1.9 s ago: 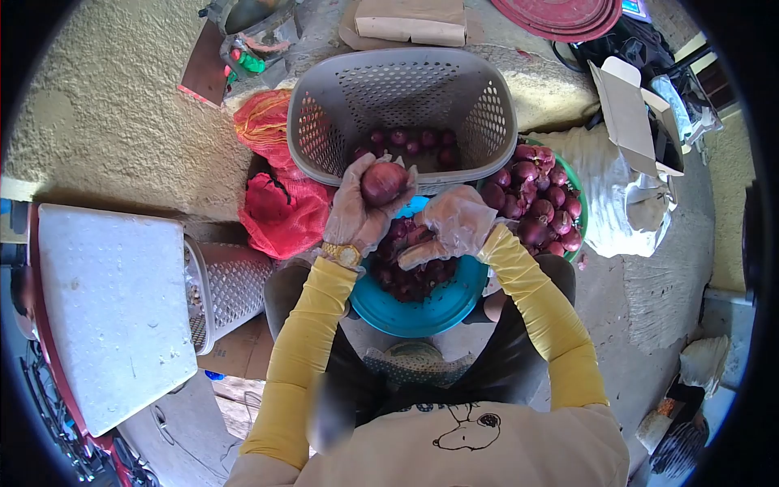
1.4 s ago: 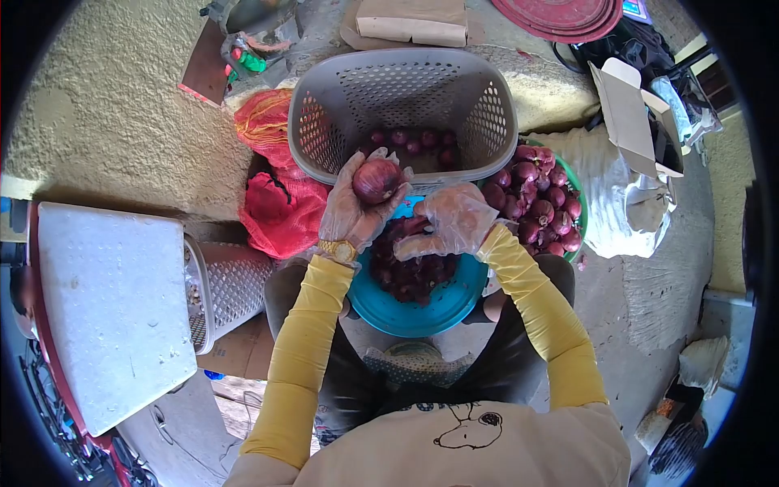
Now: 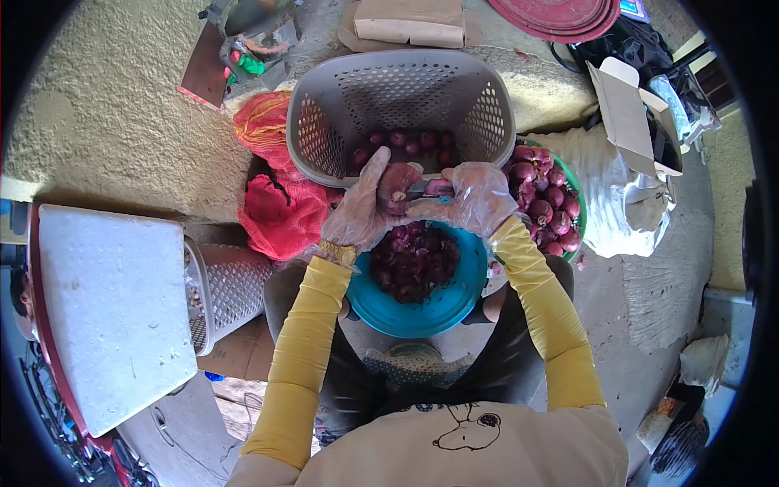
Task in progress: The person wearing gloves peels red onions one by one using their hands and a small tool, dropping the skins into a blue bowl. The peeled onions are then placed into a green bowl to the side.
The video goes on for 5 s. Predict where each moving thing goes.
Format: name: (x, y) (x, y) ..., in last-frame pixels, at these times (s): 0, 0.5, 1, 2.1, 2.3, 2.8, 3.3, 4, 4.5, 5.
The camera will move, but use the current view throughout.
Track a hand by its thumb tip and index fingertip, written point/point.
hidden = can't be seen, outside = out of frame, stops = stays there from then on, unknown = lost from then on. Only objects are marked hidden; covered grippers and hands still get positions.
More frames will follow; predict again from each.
large red onion: (398, 187) (397, 188) (398, 190) (395, 184) (393, 179) (383, 175) (395, 185) (377, 183) (398, 183) (374, 173)
small pink-handled knife: (432, 189) (434, 184) (435, 187) (431, 182) (427, 166) (438, 155) (430, 157) (416, 172) (434, 174) (418, 157)
left hand: (374, 152)/(413, 172) (379, 150)/(415, 172) (380, 156)/(407, 171) (375, 151)/(407, 164) (367, 151)/(397, 158) (351, 152)/(382, 153) (368, 158)/(397, 157) (340, 160)/(369, 156) (375, 153)/(402, 153) (343, 152)/(368, 139)
right hand: (415, 214)/(447, 182) (417, 214)/(453, 184) (418, 211)/(437, 181) (414, 211)/(449, 187) (417, 181)/(439, 183) (432, 162)/(423, 165) (410, 178)/(410, 162) (384, 215)/(401, 170) (413, 212)/(409, 155) (415, 170)/(412, 171)

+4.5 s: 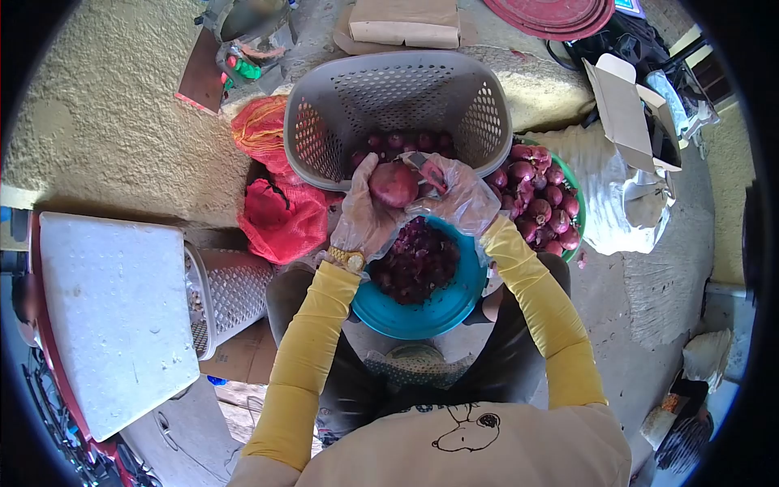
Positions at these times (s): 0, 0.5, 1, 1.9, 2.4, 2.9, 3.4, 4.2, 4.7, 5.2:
large red onion: (394, 185) (371, 176) (370, 180) (376, 182) (376, 182) (369, 178) (351, 189) (370, 183) (384, 183) (386, 186)
small pink-handled knife: (431, 175) (414, 159) (419, 181) (408, 182) (409, 184) (411, 226) (414, 213) (421, 190) stops
left hand: (371, 156)/(398, 155) (339, 156)/(364, 142) (344, 158)/(364, 147) (353, 164)/(372, 153) (338, 159)/(373, 151) (340, 156)/(364, 148) (325, 166)/(351, 160) (344, 160)/(364, 152) (363, 160)/(381, 148) (365, 161)/(385, 151)
right hand: (410, 214)/(405, 158) (411, 172)/(408, 173) (384, 215)/(423, 197) (383, 197)/(414, 208) (390, 190)/(405, 205) (395, 254)/(423, 231) (403, 268)/(431, 243) (391, 226)/(419, 203) (392, 208)/(418, 187) (393, 198)/(419, 194)

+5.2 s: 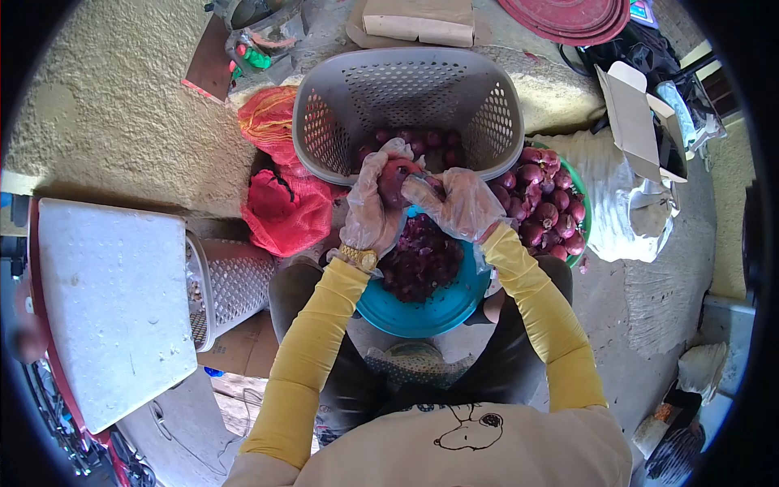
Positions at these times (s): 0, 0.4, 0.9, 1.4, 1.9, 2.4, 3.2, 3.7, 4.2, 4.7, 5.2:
large red onion: (398, 183) (397, 188) (389, 177) (382, 170) (368, 174) (359, 173) (360, 168) (368, 175) (368, 217) (392, 252) (388, 261)
small pink-handled knife: (431, 184) (433, 187) (426, 221) hidden hidden hidden hidden (443, 208) (449, 211) stops
large piece of onion skin: hidden hidden (399, 248) (399, 248) (399, 248) (410, 252) (413, 252) (390, 199) (417, 232) (434, 241) (432, 243)
left hand: (378, 157)/(398, 147) (375, 150)/(403, 147) (373, 150)/(396, 152) (353, 142)/(383, 147) (331, 148)/(368, 151) (327, 153)/(361, 149) (334, 153)/(362, 151) (344, 151)/(369, 147) (375, 204)/(389, 181) (407, 248)/(418, 236) (409, 240)/(419, 238)
right hand: (405, 195)/(430, 192) (412, 195)/(419, 198) (408, 247)/(429, 232) (409, 254)/(441, 239) (418, 263)/(442, 243) (430, 259)/(442, 251) (435, 256)/(447, 246) (443, 219)/(437, 225) (450, 220)/(444, 226) (451, 219)/(446, 220) (453, 222)/(451, 221)

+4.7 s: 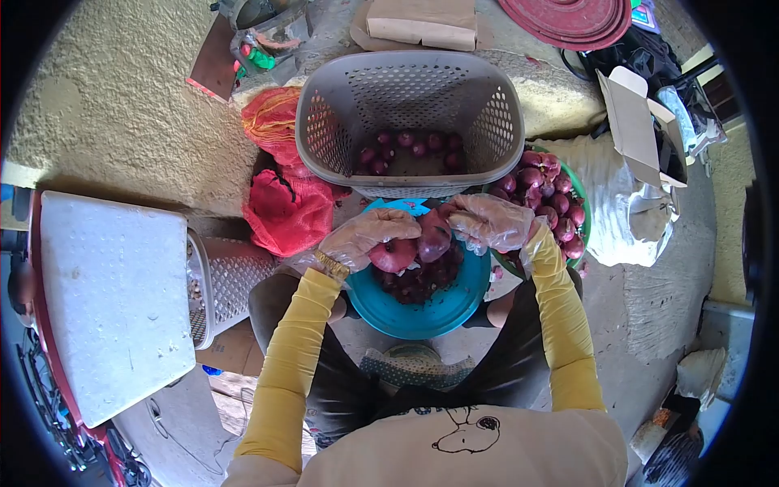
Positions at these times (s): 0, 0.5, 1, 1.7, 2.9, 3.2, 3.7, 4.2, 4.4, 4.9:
large red onion: (392, 252) (388, 260) (396, 271) (396, 221) (408, 188) (412, 178) (385, 170) (371, 170) (375, 172) (396, 178)
small pink-handled knife: (449, 212) (450, 213) (448, 217) (469, 175) (449, 160) (450, 154) (435, 172) (427, 176) (442, 161) (443, 174)
large piece of onion skin: (433, 236) (431, 238) (431, 254) hidden hidden hidden hidden hidden hidden hidden
left hand: (407, 248)/(418, 237) (409, 240)/(419, 238) (415, 256)/(419, 261) (397, 189)/(413, 197) (389, 151)/(428, 160) (385, 147)/(426, 151) (357, 147)/(387, 151) (340, 150)/(365, 140) (350, 148)/(379, 140) (372, 155)/(387, 149)
right hand: (451, 221)/(446, 222) (453, 223)/(451, 222) (451, 226)/(448, 227) (462, 175)/(448, 171) (429, 196)/(425, 164) (431, 190)/(426, 159) (420, 205)/(420, 195) (429, 201)/(428, 207) (442, 168)/(427, 175) (421, 205)/(445, 177)

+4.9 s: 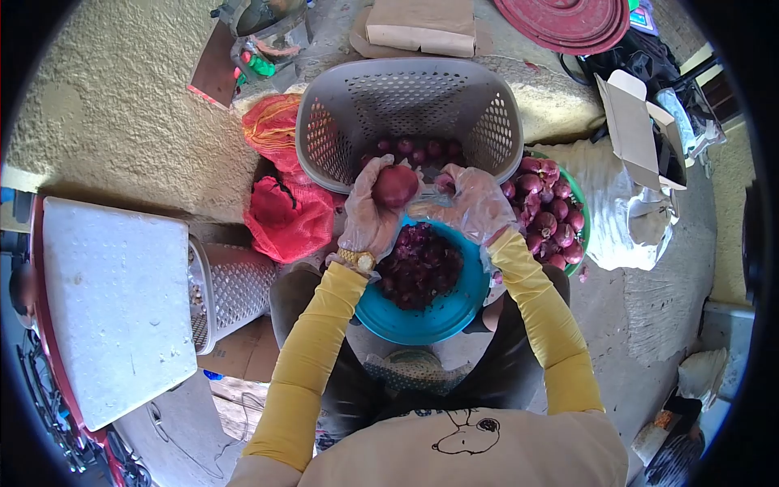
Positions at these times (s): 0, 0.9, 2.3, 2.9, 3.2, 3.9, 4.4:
large red onion: (396, 186) (404, 193) (397, 186) (403, 175) (405, 174) (399, 174) (394, 174)
left hand: (371, 164)/(387, 158) (386, 167)/(399, 159) (376, 169)/(393, 156) (373, 160)/(404, 147) (384, 158)/(410, 147) (397, 165)/(409, 151) (378, 158)/(400, 147)
right hand: (420, 213)/(444, 185) (411, 223)/(441, 181) (410, 215)/(448, 183) (410, 206)/(452, 174) (407, 210)/(451, 173) (400, 214)/(437, 160) (402, 213)/(433, 169)

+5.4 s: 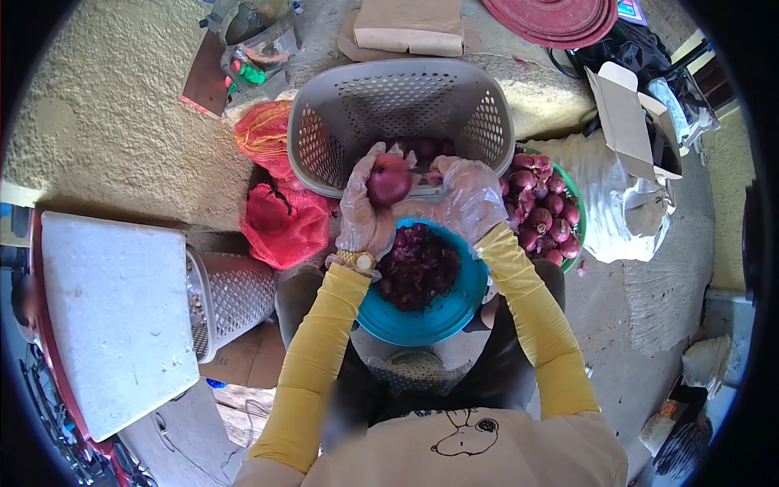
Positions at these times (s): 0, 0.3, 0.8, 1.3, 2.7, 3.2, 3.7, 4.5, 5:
left hand: (368, 159)/(384, 145) (370, 161)/(381, 146) (373, 161)/(382, 149) (375, 160)/(383, 148) (360, 163)/(377, 150) (362, 164)/(385, 148) (349, 161)/(387, 147) (360, 158)/(399, 148) (352, 160)/(394, 149)

